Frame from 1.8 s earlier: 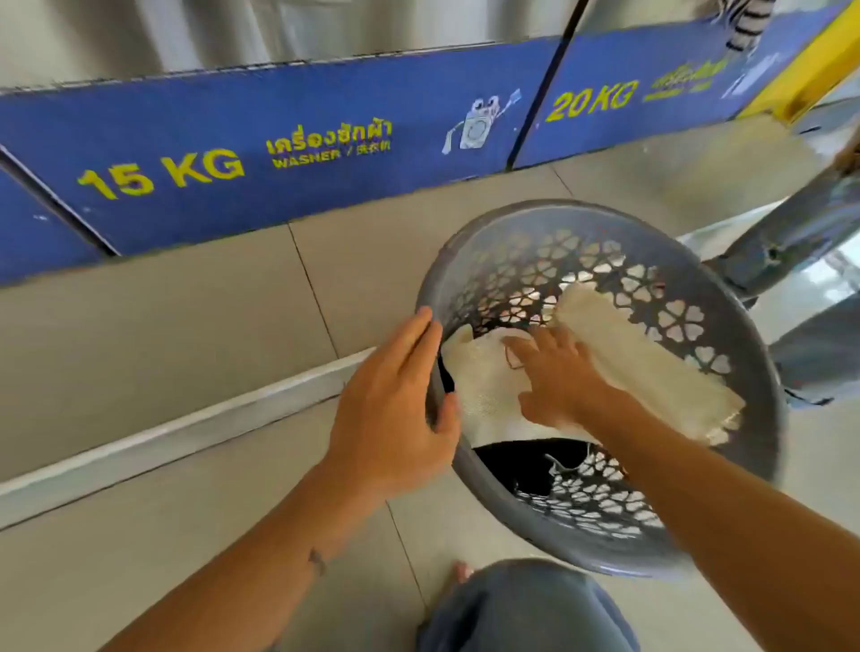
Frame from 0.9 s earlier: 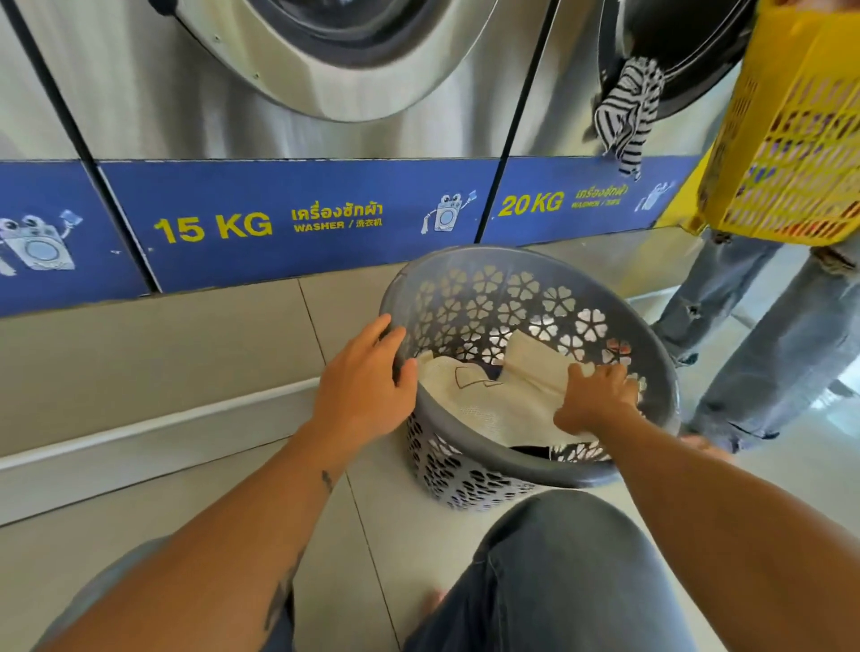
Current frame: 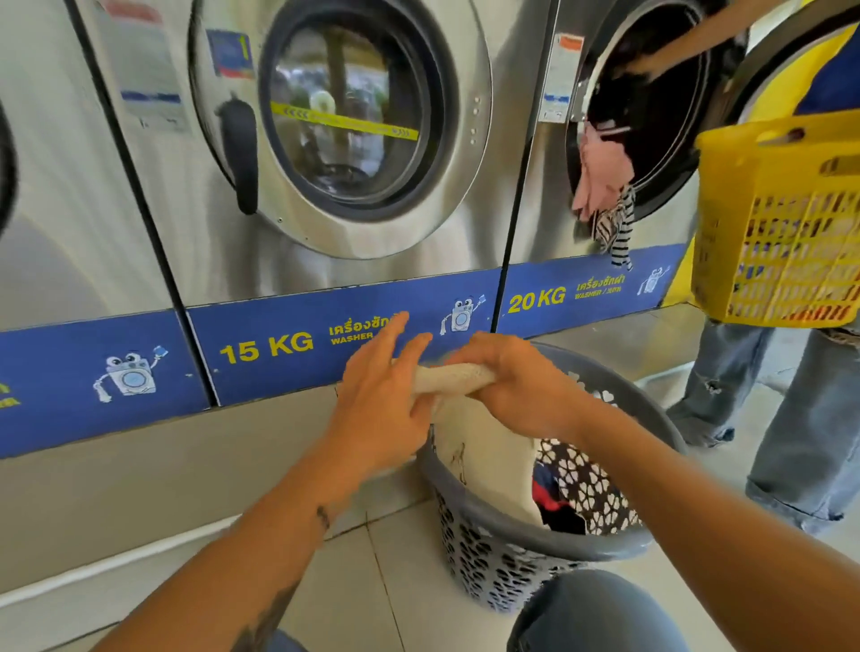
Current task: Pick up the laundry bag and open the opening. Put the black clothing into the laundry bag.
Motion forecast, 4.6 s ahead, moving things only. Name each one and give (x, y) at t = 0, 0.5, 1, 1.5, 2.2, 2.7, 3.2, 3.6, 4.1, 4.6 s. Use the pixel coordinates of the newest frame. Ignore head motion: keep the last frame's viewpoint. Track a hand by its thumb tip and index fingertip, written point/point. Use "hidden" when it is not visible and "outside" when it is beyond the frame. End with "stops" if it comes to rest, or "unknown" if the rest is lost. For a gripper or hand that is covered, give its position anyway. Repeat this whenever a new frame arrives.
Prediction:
cream mesh laundry bag: (486, 444) (405, 397) (275, 512) (340, 538) (364, 528) (375, 533) (370, 533) (374, 504) (365, 499) (322, 486)
black clothing: (564, 518) (564, 518) (564, 518) (564, 518) (564, 518) (564, 518) (492, 499) (471, 447) (450, 451) (389, 391)
left hand: (428, 396)/(425, 346) (277, 292)/(305, 282) (215, 427)/(253, 376) (296, 473)/(342, 464) (368, 452)/(375, 409) (379, 464)/(386, 418) (369, 462)/(378, 417) (352, 414)/(372, 383) (338, 406)/(358, 377) (320, 382)/(345, 350)
right hand: (464, 389)/(438, 384) (392, 370)/(426, 331) (341, 411)/(345, 374) (370, 440)/(368, 420) (486, 468)/(476, 435) (475, 535)/(457, 472) (460, 489)/(464, 483) (468, 417)/(468, 400) (439, 433)/(415, 404) (356, 453)/(367, 399)

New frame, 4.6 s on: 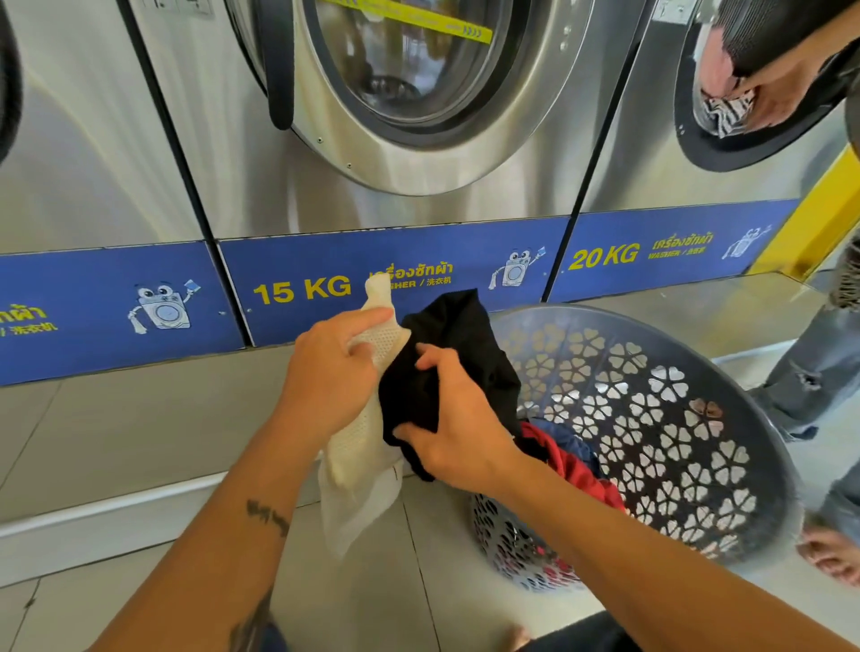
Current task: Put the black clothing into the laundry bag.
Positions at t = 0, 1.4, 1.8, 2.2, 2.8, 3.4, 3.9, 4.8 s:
cream mesh laundry bag: (357, 450) (358, 461) (379, 463) (367, 476) (383, 495) (379, 490) (378, 492) (359, 482)
black clothing: (450, 370) (421, 389) (463, 409) (436, 447) (433, 444) (428, 431) (407, 440) (383, 443)
left hand: (361, 345)/(393, 308) (357, 347)/(384, 313) (390, 340)/(421, 308) (369, 361)/(403, 342) (398, 381)/(415, 349) (385, 355)/(398, 331) (394, 366)/(406, 343) (352, 357)/(373, 340)
right hand: (399, 430)/(415, 368) (443, 394)/(436, 352) (395, 443)/(397, 436) (457, 422)/(453, 362) (428, 422)/(437, 365) (457, 433)/(435, 380) (423, 415)/(428, 383) (423, 457)/(424, 448)

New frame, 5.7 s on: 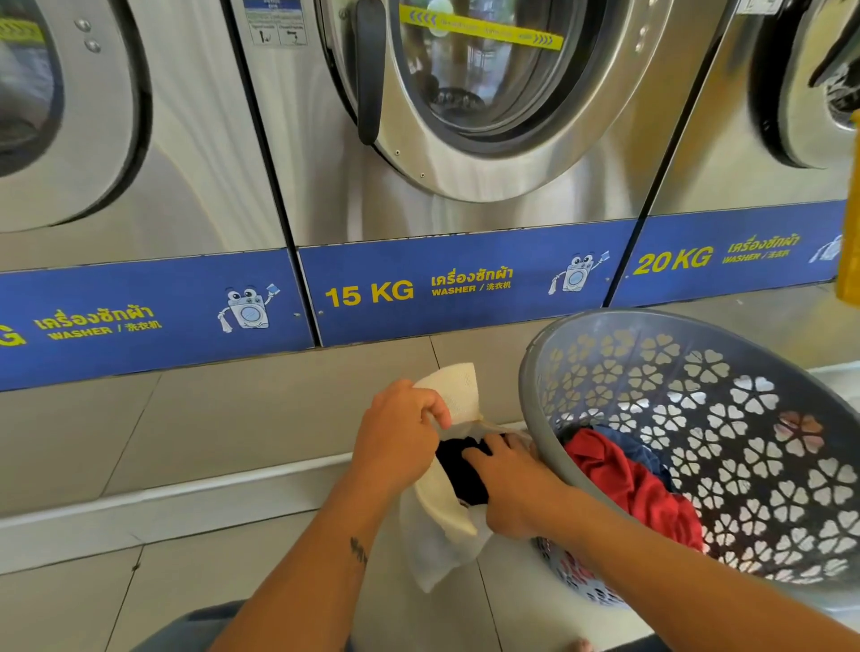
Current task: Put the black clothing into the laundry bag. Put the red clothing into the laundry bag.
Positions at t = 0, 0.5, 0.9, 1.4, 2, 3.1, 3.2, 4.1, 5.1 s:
cream mesh laundry bag: (441, 511) (433, 549) (466, 522) (485, 514) (478, 515) (477, 491) (469, 499) (452, 503) (415, 478)
black clothing: (461, 468) (455, 504) (490, 489) (503, 492) (490, 490) (504, 462) (499, 466) hidden hidden
red clothing: (632, 487) (632, 487) (632, 487) (632, 487) (618, 479) (636, 422) (634, 418) (532, 427) (531, 454)
left hand: (414, 408)/(447, 424) (424, 441)/(434, 443) (442, 419)/(470, 404) (465, 442)/(484, 417) (453, 451)/(477, 428) (433, 375)/(465, 342) (431, 379)/(461, 344) (421, 371)/(451, 339) (419, 362)/(446, 328)
right hand: (496, 508)/(470, 455) (487, 509)/(461, 463) (566, 383)/(540, 372) (599, 479)/(572, 443) (597, 522)/(566, 484) (624, 359)/(602, 326) (595, 356)/(579, 320) (539, 401)/(516, 375) (519, 428)/(491, 405)

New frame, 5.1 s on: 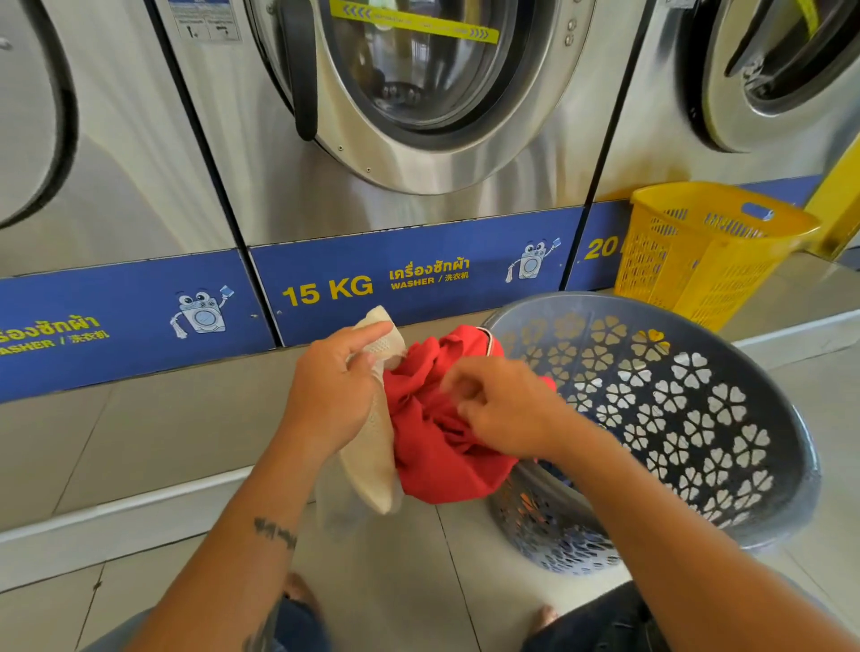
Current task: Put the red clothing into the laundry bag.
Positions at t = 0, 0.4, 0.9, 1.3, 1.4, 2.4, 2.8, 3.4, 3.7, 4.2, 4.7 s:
cream mesh laundry bag: (365, 464) (392, 483) (378, 470) (380, 487) (382, 481) (343, 511) (378, 551) (362, 562) (371, 553) (418, 471) (440, 460)
red clothing: (443, 423) (453, 429) (431, 419) (413, 425) (413, 414) (394, 473) (387, 495) (383, 503) (397, 501) (453, 448) (477, 436)
left hand: (364, 352)/(390, 318) (388, 368)/(414, 335) (390, 362)/(416, 325) (353, 366)/(379, 332) (359, 364)/(384, 332) (358, 401)/(387, 370) (336, 438)/(363, 408) (347, 486)/(364, 459) (347, 473)/(370, 433) (400, 369)/(416, 323) (433, 369)/(453, 331)
right hand: (464, 409)/(437, 389) (472, 428)/(458, 396) (410, 462)/(380, 415) (412, 459)/(404, 413) (417, 463)/(413, 405) (367, 483)/(352, 461) (390, 523)/(365, 480) (411, 544)/(383, 508) (416, 567)/(395, 561) (534, 389)/(506, 362) (570, 467)/(544, 420)

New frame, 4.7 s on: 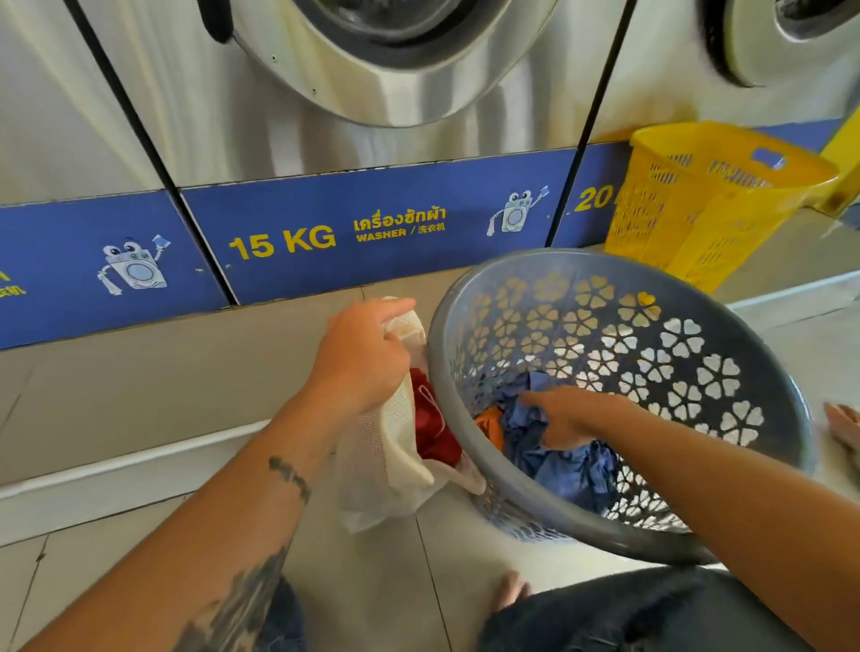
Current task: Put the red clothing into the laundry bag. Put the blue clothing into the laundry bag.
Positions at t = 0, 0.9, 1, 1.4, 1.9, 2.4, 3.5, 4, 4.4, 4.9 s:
cream mesh laundry bag: (390, 444) (404, 450) (404, 450) (404, 449) (392, 454) (381, 508) (295, 571) (305, 552) (287, 557) (273, 563)
red clothing: (430, 419) (418, 428) (418, 429) (415, 430) (405, 432) (408, 474) hidden hidden hidden hidden
blue clothing: (562, 450) (551, 450) (553, 448) (554, 448) (549, 451) (505, 380) (379, 471) (345, 487) (344, 495) (337, 490)
left hand: (383, 340)/(409, 294) (384, 386)/(407, 354) (384, 386)/(407, 355) (376, 389)/(400, 356) (362, 391)/(386, 365) (357, 423)/(388, 387) (275, 477)/(314, 435) (262, 463)/(300, 422) (266, 462)/(297, 420) (256, 456)/(285, 422)
right hand: (542, 442)/(518, 391) (552, 473)/(540, 438) (553, 482)/(532, 434) (548, 490)/(514, 422) (535, 440)/(512, 426) (542, 341)/(532, 316) (316, 529)/(313, 542) (392, 474)/(385, 433) (381, 492)/(373, 485) (295, 507)/(276, 509)

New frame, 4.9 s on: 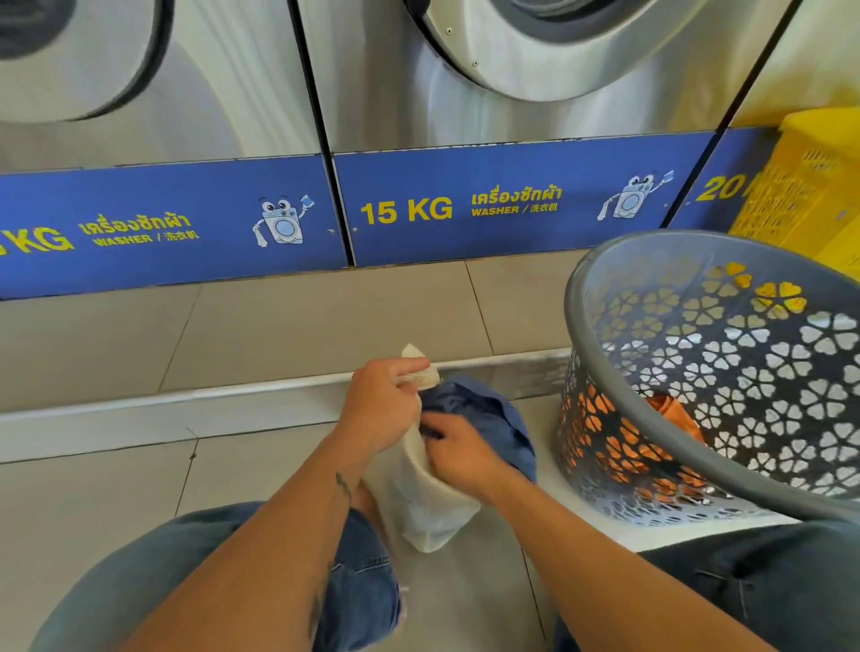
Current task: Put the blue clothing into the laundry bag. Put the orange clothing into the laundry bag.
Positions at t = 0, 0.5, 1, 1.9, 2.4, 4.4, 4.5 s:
cream mesh laundry bag: (417, 477) (429, 474) (432, 476) (419, 467) (420, 460) (519, 435) (522, 438)
blue clothing: (481, 423) (474, 438) (462, 423) (450, 430) (444, 422) (535, 413) (536, 413)
left hand: (406, 386)/(429, 362) (418, 389)/(437, 365) (416, 391)/(433, 363) (409, 389)/(424, 356) (408, 387)/(428, 358) (508, 391)/(519, 368) (512, 394)/(523, 371)
right hand: (427, 438)/(409, 437) (516, 427)/(507, 387) (498, 439)/(483, 426) (471, 437)/(466, 414) (417, 442)/(413, 436) unknown

